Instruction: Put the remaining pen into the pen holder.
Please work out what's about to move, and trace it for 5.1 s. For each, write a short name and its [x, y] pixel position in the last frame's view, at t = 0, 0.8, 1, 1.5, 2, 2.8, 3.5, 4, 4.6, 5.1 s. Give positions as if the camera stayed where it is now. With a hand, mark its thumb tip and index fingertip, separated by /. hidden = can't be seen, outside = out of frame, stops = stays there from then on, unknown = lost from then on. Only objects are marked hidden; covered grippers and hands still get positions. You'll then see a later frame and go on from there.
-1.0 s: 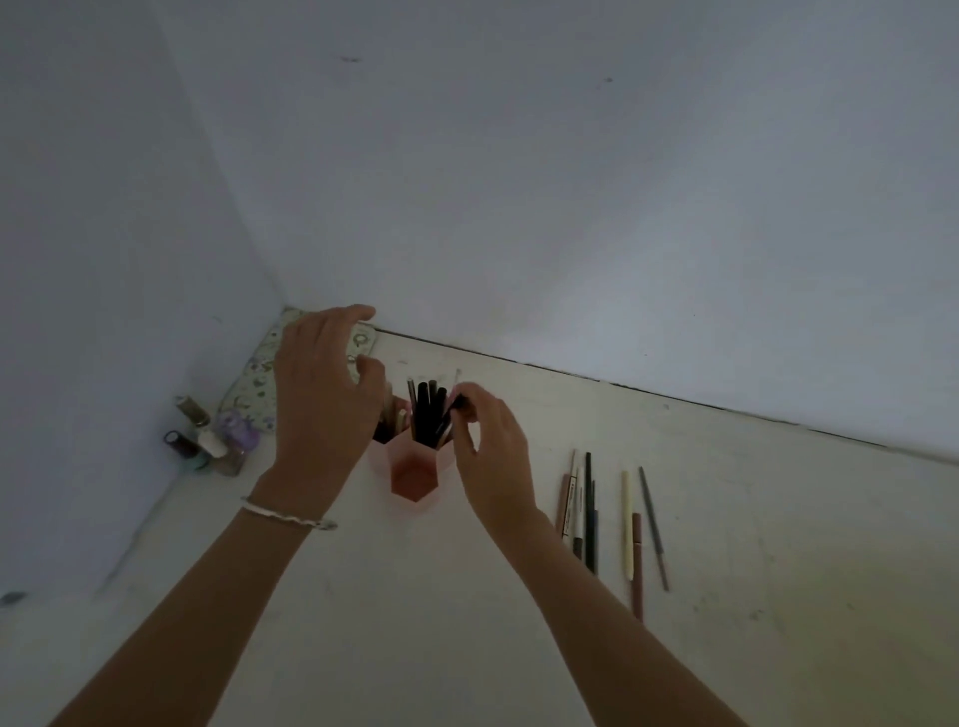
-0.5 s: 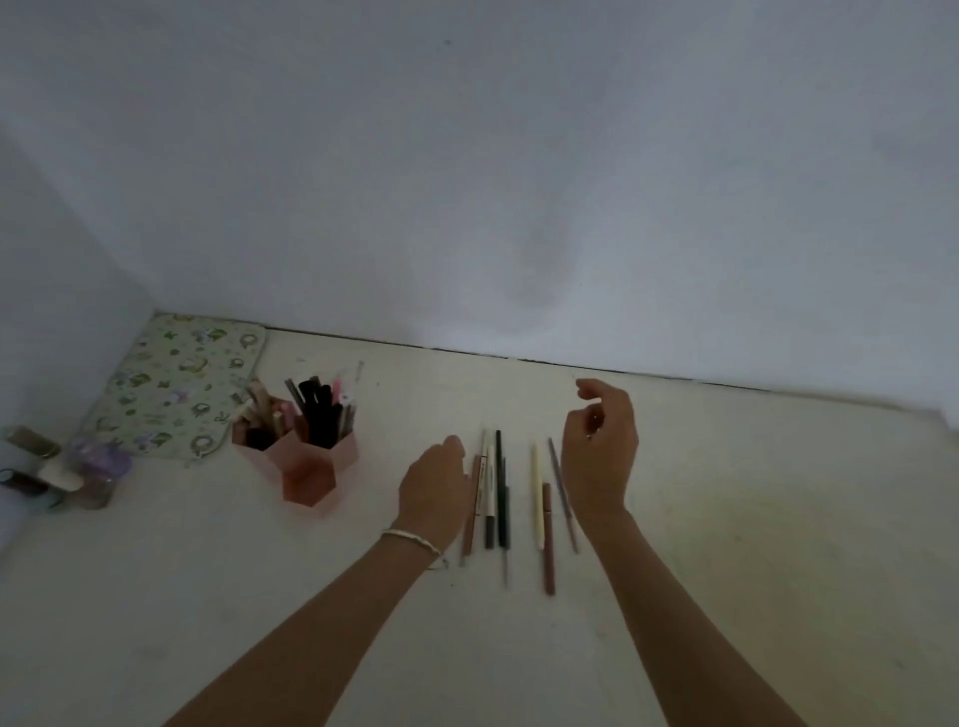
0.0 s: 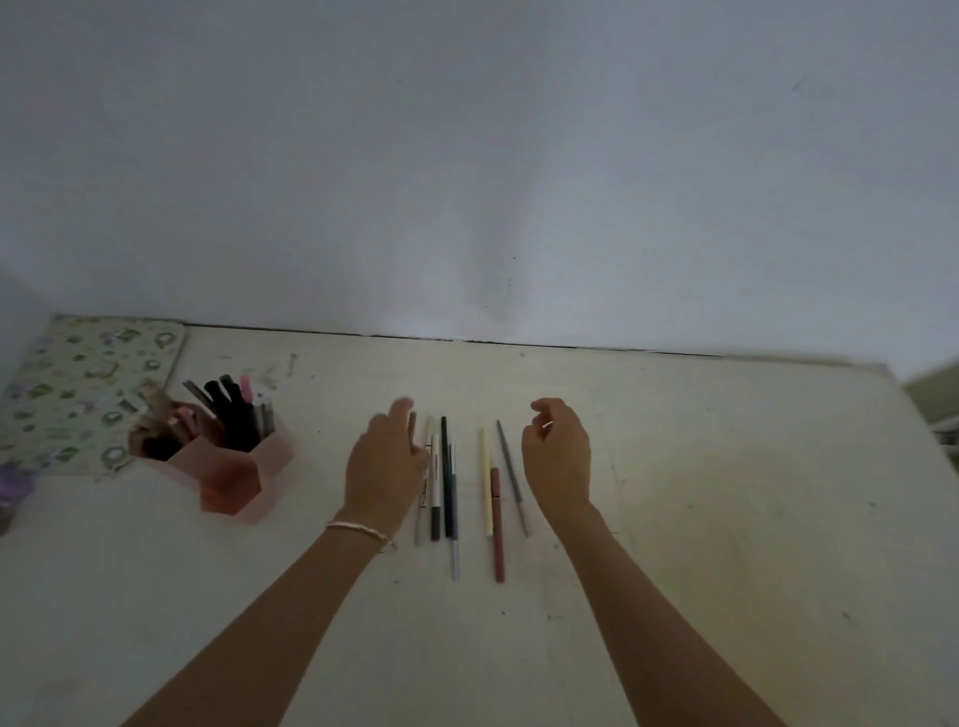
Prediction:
brown cosmetic pencil: [412, 435] [166, 381] hidden hidden hidden hidden hidden hidden hidden hidden
thin gray-pink pencil: [512, 477] [406, 340] [329, 357] hidden hidden hidden hidden hidden hidden hidden
beige pen with silver cap: [424, 483] [424, 483] [424, 483] [424, 483] [424, 483] [368, 383] hidden hidden hidden hidden
reddish-brown pencil: [498, 525] [498, 525] [498, 525] [498, 525] [498, 525] [505, 446] [292, 385] hidden hidden hidden
white pen with dark cap: [435, 486] [435, 486] [435, 486] [435, 486] [435, 486] [435, 486] [435, 486] [435, 486] [449, 480] [397, 367]
cream pencil: [485, 483] [485, 483] [485, 483] [485, 483] [485, 483] [485, 483] [485, 483] [485, 483] [485, 483] [453, 430]
left hand: [418, 445]/[412, 405] [182, 368]/[169, 317] [200, 407]/[199, 382] [189, 394]/[204, 357] [421, 467]/[421, 453] [383, 391]/[333, 290] [128, 408]/[113, 341] [165, 407]/[158, 356] [440, 473]/[432, 448] [408, 366]/[376, 287]
right hand: [538, 429]/[533, 406] [426, 320]/[437, 281] [361, 341]/[378, 289] [297, 406]/[289, 356] [558, 429]/[546, 397] [505, 420]/[506, 390] [334, 359]/[339, 315] [249, 411]/[241, 371] [555, 417]/[541, 391] [490, 461]/[488, 413]

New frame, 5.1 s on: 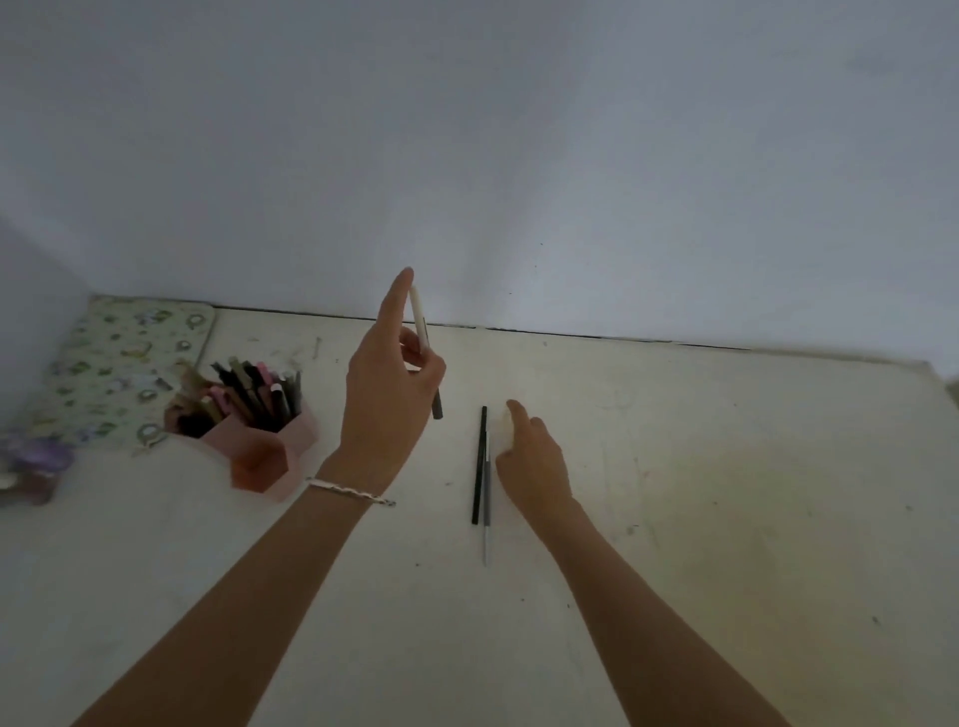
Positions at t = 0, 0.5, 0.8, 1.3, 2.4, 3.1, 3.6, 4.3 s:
white pen with dark cap: [426, 352] [210, 351] hidden hidden hidden hidden hidden hidden
cream pencil: [472, 417] [437, 344] [340, 364] [263, 410] hidden hidden hidden hidden
slim black pencil: [479, 465] [479, 465] [479, 465] [479, 465] [458, 350] [158, 332] hidden hidden
gray and silver pencil: [487, 498] [487, 498] [487, 498] [487, 498] [487, 498] [358, 353] [219, 351] hidden
left hand: [435, 351]/[406, 271] [238, 361]/[197, 301] [214, 380]/[198, 333] [157, 385]/[158, 328] [469, 296]/[461, 285] [166, 333]/[168, 308] [86, 360]/[56, 293] [246, 422]/[204, 360]
right hand: [512, 450]/[512, 401] [440, 350]/[471, 285] [347, 372]/[376, 309] [287, 416]/[269, 381] [495, 451]/[507, 430] [379, 348]/[396, 281] [265, 343]/[277, 278] [226, 493]/[275, 361]

